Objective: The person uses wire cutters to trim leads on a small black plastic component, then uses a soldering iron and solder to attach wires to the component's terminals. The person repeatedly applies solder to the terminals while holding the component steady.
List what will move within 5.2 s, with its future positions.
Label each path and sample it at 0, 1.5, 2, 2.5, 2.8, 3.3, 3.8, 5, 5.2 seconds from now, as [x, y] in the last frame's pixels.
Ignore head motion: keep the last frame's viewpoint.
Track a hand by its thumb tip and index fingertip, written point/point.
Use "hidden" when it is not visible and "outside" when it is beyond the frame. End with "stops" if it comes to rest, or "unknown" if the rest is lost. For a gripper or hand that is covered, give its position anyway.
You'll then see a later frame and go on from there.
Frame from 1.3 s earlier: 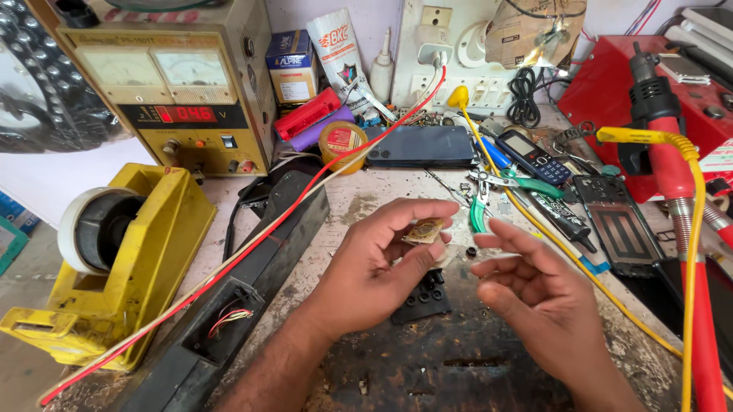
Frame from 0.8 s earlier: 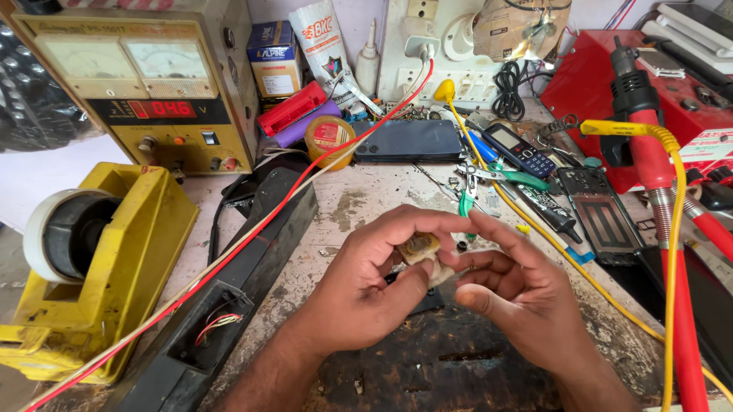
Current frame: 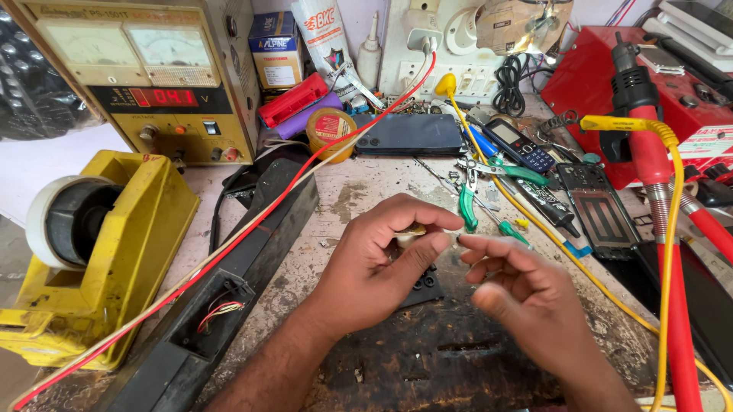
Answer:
yellow soldering iron: [602, 124] [602, 121] [684, 186] [631, 253] [638, 264] [592, 267] [579, 267] [578, 267] [640, 252]
left hand: [443, 243]/[454, 226] [436, 246]/[429, 241] [436, 263]/[428, 257] [415, 293]/[409, 283] [422, 309]/[415, 306] [423, 313]/[407, 319] [423, 312]/[407, 318] [421, 305]/[414, 306] [407, 281]/[403, 278]
right hand: [473, 293]/[466, 243] [571, 129]/[605, 126] [684, 175]/[667, 186] [603, 239]/[602, 243] [634, 257]/[624, 250] [581, 270]/[567, 262] [557, 274]/[544, 264] [552, 273]/[544, 264] [620, 244]/[614, 241]

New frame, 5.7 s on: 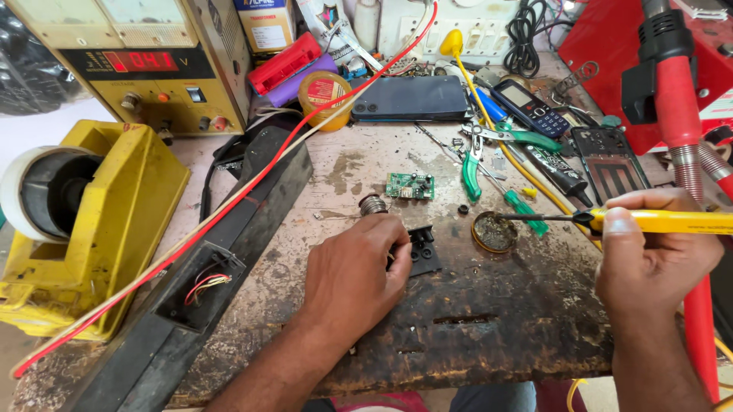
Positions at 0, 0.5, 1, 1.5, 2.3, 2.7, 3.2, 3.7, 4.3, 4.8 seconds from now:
yellow soldering iron: [641, 221] [651, 251] [646, 250] [645, 249] [599, 270] [589, 267] [587, 263] [590, 262] [599, 262] [608, 264]
right hand: [622, 210]/[621, 209] [639, 251]/[626, 250] [635, 248]/[622, 245] [632, 249]/[618, 242] [580, 257]/[580, 254] [569, 253]/[569, 247] [564, 252]/[566, 245] [568, 249]/[568, 245] [580, 247]/[581, 248] [597, 250]/[591, 252]

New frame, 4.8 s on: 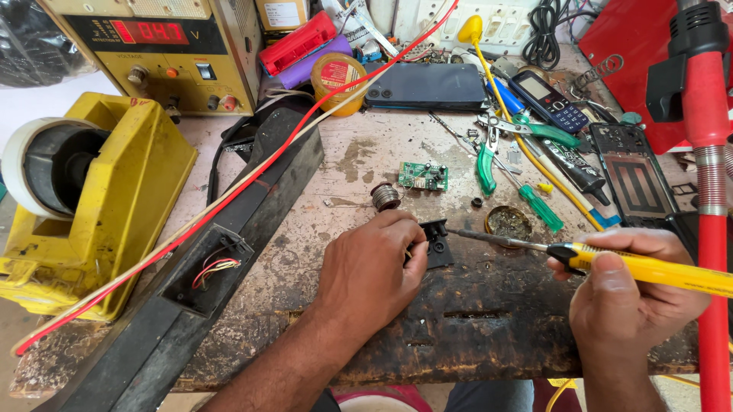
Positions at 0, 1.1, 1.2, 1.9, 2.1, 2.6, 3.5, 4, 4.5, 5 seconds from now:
yellow soldering iron: [621, 264] [483, 209] [481, 206] outside outside [653, 77] stops
green-handled wire cutters: [499, 135] [499, 135] [499, 135] [499, 135] [499, 135] [499, 135] [502, 136] [594, 228] [627, 254] [471, 258]
small square yellowish component: hidden [394, 254] [394, 254] [408, 255] [405, 252] [400, 254] [403, 249] [399, 243] stops
black plastic housing: [434, 243] [428, 226] stops
left hand: [420, 248]/[416, 244] [410, 252]/[402, 244] [411, 254]/[402, 246] [437, 258]/[416, 244] [437, 257]/[413, 245] [424, 261]/[407, 250] [417, 255]/[409, 245] [422, 258]/[408, 237] [408, 254]/[406, 243] [408, 250]/[404, 238]
right hand: [610, 250]/[603, 251] [447, 231]/[456, 193] [446, 229]/[455, 190] outside outside [600, 101]/[626, 85] [529, 137]/[528, 119] [599, 223]/[600, 194] [610, 271]/[548, 211] [493, 297]/[471, 230]

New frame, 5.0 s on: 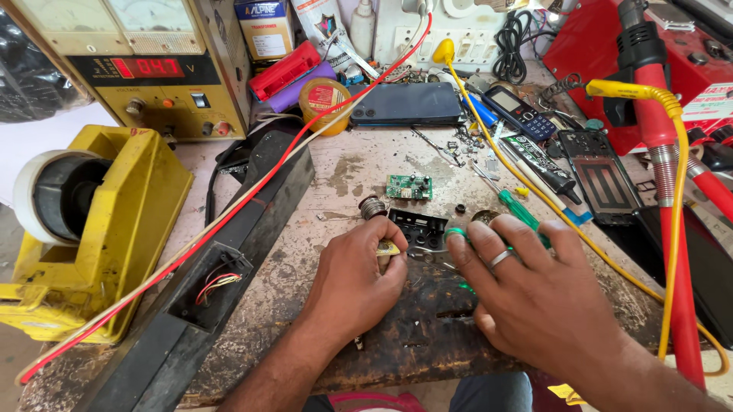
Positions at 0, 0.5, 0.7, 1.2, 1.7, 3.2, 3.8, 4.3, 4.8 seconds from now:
green-handled wire cutters: [456, 257] [449, 260] [449, 259] [448, 260] [445, 261] [440, 269] [432, 263] [506, 224] [545, 192]
small square yellowish component: [387, 248] [387, 247] [389, 247] [386, 246] [387, 247] [373, 239] [381, 242] [372, 234] [368, 234]
left hand: [400, 258]/[395, 247] [398, 259]/[396, 248] [398, 258]/[396, 245] [395, 257]/[394, 244] [396, 259]/[394, 246] [393, 243]/[393, 234] [396, 248]/[397, 234] [389, 239]/[389, 228] [394, 237]/[387, 232]
right hand: [483, 298]/[457, 235] [475, 302]/[451, 241] [475, 305]/[452, 241] [475, 303]/[450, 240] [471, 304]/[444, 241] [440, 318]/[455, 238] [430, 314]/[445, 236] [492, 277]/[546, 199] [517, 218]/[562, 170]

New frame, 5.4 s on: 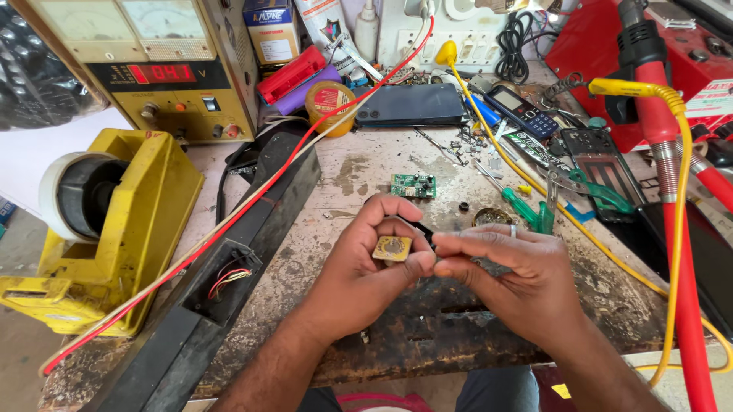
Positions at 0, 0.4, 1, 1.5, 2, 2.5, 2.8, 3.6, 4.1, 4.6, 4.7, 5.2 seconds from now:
yellow soldering iron: [610, 87] [610, 87] [610, 87] [610, 87] [615, 77] [655, 219] [638, 213] [588, 219] [582, 221] [575, 225] [573, 224] [564, 226]
small square yellowish component: [392, 248] [403, 238] [398, 265] [396, 264] [407, 269] [401, 267] [404, 270] hidden hidden hidden hidden hidden
left hand: [427, 260]/[418, 219] [427, 264]/[430, 218] [453, 303]/[426, 261] [430, 262]/[421, 254] [438, 272]/[429, 266] [422, 262]/[417, 255] [418, 265]/[417, 261] [411, 273]/[419, 270] stops
right hand: [442, 269]/[440, 235] [459, 251]/[461, 243] [464, 257]/[467, 253] [501, 210]/[505, 210] [586, 78]/[612, 68] [645, 204]/[634, 208] [625, 204]/[619, 202] [574, 221]/[555, 221] [570, 224]/[552, 223] [561, 230]/[546, 225] [557, 230]/[543, 223] [546, 234]/[537, 223]

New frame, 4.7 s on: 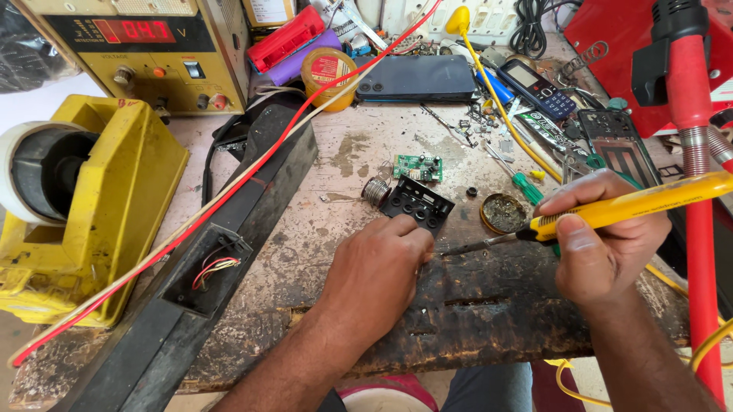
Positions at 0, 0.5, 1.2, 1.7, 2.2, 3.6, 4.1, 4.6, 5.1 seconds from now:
yellow soldering iron: [592, 215] [584, 218] [590, 217] [590, 216] [585, 220] [541, 258] [610, 248] [617, 258] [608, 257]
left hand: [413, 259]/[420, 255] [412, 259]/[421, 255] [413, 258]/[421, 255] [416, 258]/[423, 253] [413, 258]/[422, 254] [451, 259]/[447, 265] [411, 257]/[421, 250] [413, 259]/[423, 254] [416, 262]/[424, 255]
right hand: [569, 219]/[553, 211] [558, 223]/[548, 210] [572, 222]/[556, 208] [567, 220]/[555, 208] [558, 226]/[550, 213] [480, 280]/[515, 251] [583, 243]/[595, 216] [607, 256]/[600, 254] [598, 251]/[587, 242]

